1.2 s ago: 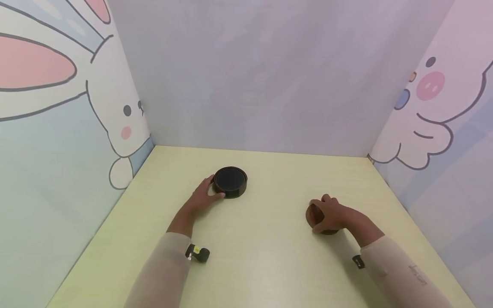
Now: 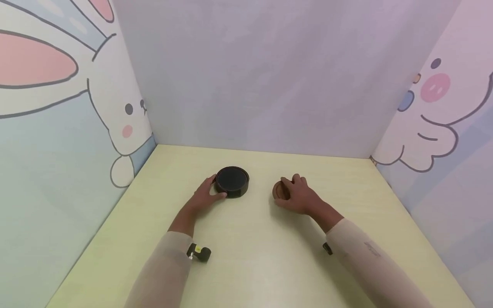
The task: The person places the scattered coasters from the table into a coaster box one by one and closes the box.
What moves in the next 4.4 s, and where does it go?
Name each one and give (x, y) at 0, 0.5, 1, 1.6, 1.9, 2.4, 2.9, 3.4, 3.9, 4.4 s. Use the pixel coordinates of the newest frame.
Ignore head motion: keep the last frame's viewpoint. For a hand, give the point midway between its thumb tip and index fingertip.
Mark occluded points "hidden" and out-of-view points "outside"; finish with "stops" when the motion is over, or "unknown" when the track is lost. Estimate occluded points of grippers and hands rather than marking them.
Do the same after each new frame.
round brown wooden coaster: (287, 193) (276, 186) (264, 178) (243, 174) (236, 173) (230, 176) stops
right hand: (279, 190) (270, 183) (257, 175) (236, 171) (229, 172) (224, 175) (223, 176) (223, 175) (221, 172) (237, 166)

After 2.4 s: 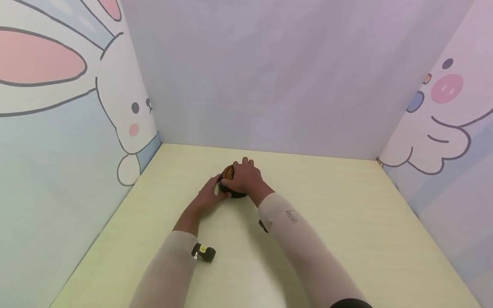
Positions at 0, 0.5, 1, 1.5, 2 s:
right hand: (229, 175) (228, 176) (228, 175) (226, 171) (242, 166)

